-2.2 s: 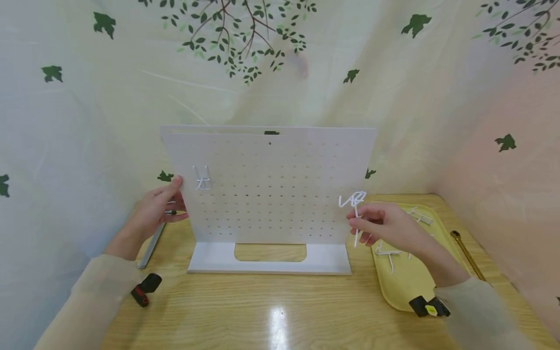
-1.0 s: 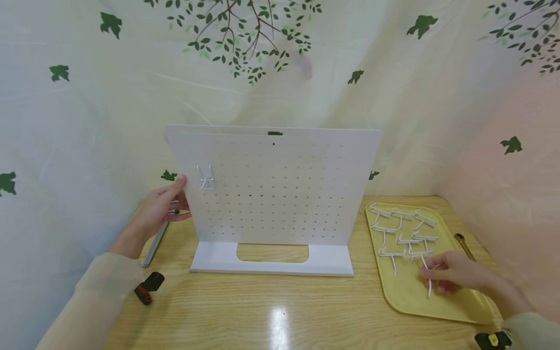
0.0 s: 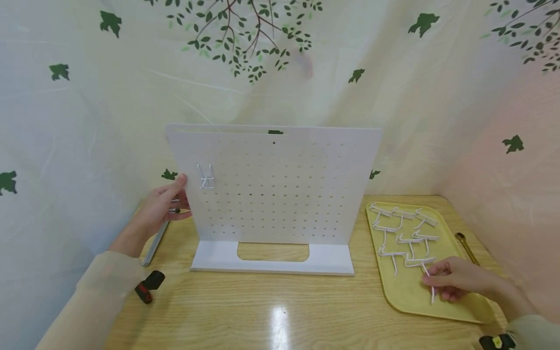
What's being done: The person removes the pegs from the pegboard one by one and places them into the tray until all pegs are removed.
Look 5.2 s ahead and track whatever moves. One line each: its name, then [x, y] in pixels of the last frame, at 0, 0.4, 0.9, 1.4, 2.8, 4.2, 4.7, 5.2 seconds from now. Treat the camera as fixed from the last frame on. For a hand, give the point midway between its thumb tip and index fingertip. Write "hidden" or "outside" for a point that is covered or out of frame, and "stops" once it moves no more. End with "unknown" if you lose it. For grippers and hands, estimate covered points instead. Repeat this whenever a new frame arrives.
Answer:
right hand: [426, 281] [425, 281] [424, 265] [388, 233] [257, 195] [198, 184] stops

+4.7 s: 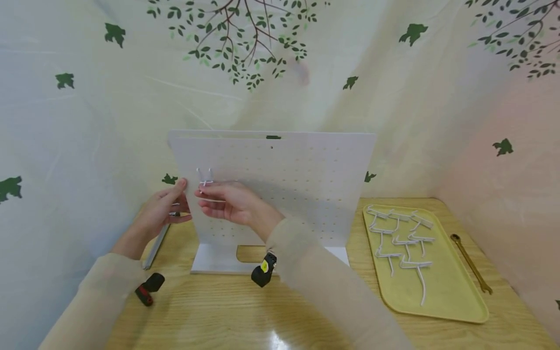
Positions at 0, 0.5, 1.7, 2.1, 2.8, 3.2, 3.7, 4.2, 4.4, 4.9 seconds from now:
white pegboard hook: [205, 181] [204, 178] [299, 174] [325, 188] [395, 220] [437, 246] [446, 259] [437, 260] stops
right hand: [199, 188] [202, 187] [297, 187] [325, 205] [395, 237] [437, 259] [448, 271] [437, 270] stops

